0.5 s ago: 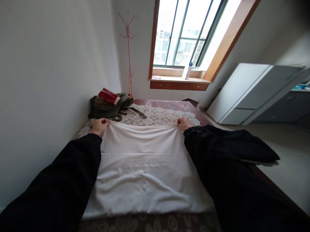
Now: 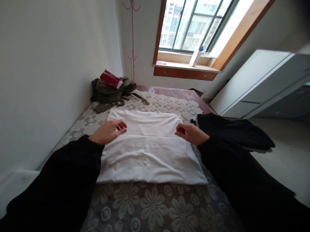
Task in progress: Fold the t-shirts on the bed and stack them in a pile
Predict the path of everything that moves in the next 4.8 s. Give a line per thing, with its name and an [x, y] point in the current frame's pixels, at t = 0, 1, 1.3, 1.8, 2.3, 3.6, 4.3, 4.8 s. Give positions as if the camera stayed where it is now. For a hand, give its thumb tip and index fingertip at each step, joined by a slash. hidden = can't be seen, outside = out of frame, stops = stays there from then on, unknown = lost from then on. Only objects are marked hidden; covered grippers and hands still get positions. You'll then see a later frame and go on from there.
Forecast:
white printed t-shirt: [148, 143] [146, 147] [146, 146] [147, 147] [143, 147] [144, 146] [143, 166] [147, 138]
left hand: [125, 130]/[124, 129] [85, 189]/[89, 180] [81, 189]/[87, 182] [80, 188]/[85, 183] [80, 187]/[83, 184] [79, 184]/[82, 179] [41, 198]/[41, 202] [98, 120]/[99, 118]
right hand: [176, 133]/[178, 134] [212, 185]/[207, 185] [213, 186]/[208, 185] [211, 186]/[206, 182] [210, 185]/[207, 185] [209, 185]/[209, 184] [242, 209]/[240, 208] [194, 126]/[194, 127]

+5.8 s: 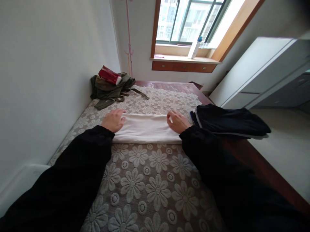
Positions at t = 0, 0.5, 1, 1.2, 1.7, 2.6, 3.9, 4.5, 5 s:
left hand: [124, 117]/[126, 112] [145, 131]/[143, 121] [149, 129]/[145, 118] [149, 130]/[145, 118] [149, 130]/[147, 119] [149, 130]/[146, 119] [150, 123]/[147, 114] stops
right hand: [169, 119]/[166, 117] [149, 131]/[151, 120] [148, 132]/[149, 120] unknown

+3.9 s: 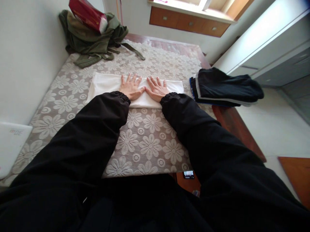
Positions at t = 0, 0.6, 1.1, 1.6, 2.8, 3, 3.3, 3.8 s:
left hand: [146, 87]/[142, 77] [146, 83]/[141, 76] [145, 85]/[141, 76] [145, 85]/[142, 76] [135, 83]/[130, 74] [116, 80]/[110, 72] [108, 79]/[99, 72] [105, 89]/[91, 95]

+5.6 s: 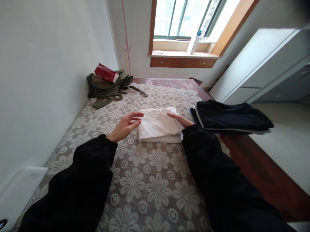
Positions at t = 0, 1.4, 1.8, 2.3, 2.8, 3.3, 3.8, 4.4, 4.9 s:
left hand: [143, 123]/[144, 117] [141, 141]/[152, 139] [150, 139]/[153, 130] [156, 127]/[156, 122] [158, 128]/[157, 118] [158, 128]/[156, 117] [158, 127]/[155, 116] [159, 129]/[156, 117] [160, 130]/[155, 117]
right hand: [165, 113]/[162, 116] [182, 134]/[174, 112] [153, 130]/[151, 117] [155, 129]/[154, 118] [160, 128]/[157, 118] [157, 129]/[158, 117] [156, 132]/[157, 117] [156, 137]/[157, 118] [156, 138]/[157, 118]

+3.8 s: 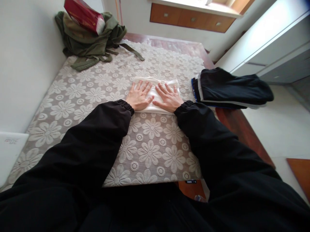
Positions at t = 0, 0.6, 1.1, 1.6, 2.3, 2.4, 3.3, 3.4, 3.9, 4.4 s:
white printed t-shirt: [155, 95] [155, 95] [155, 95] [155, 95] [155, 95] [156, 95] hidden [157, 53] [149, 76] [161, 90]
left hand: [154, 97]/[151, 85] [156, 99]/[152, 85] [156, 101]/[152, 86] [139, 89]/[132, 81] [140, 90]/[142, 87] [141, 94]/[143, 85] [161, 70]/outside [161, 65]/outside [138, 67]/[133, 43] [144, 95]/[142, 78]
right hand: [151, 102]/[154, 86] [151, 107]/[154, 87] [151, 108]/[154, 87] [152, 105]/[154, 87] [167, 92]/[177, 82] [169, 95]/[180, 88] unknown

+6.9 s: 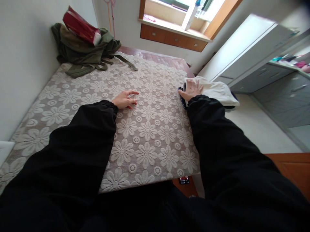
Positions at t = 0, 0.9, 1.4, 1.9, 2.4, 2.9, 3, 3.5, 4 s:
right hand: [181, 90]/[187, 79] [182, 93]/[184, 80] [183, 93]/[182, 83] [180, 92]/[186, 79] [181, 89]/[187, 79] [193, 111]/[191, 109] [196, 110]/[192, 108] [197, 108]/[196, 106] [201, 107]/[199, 105]

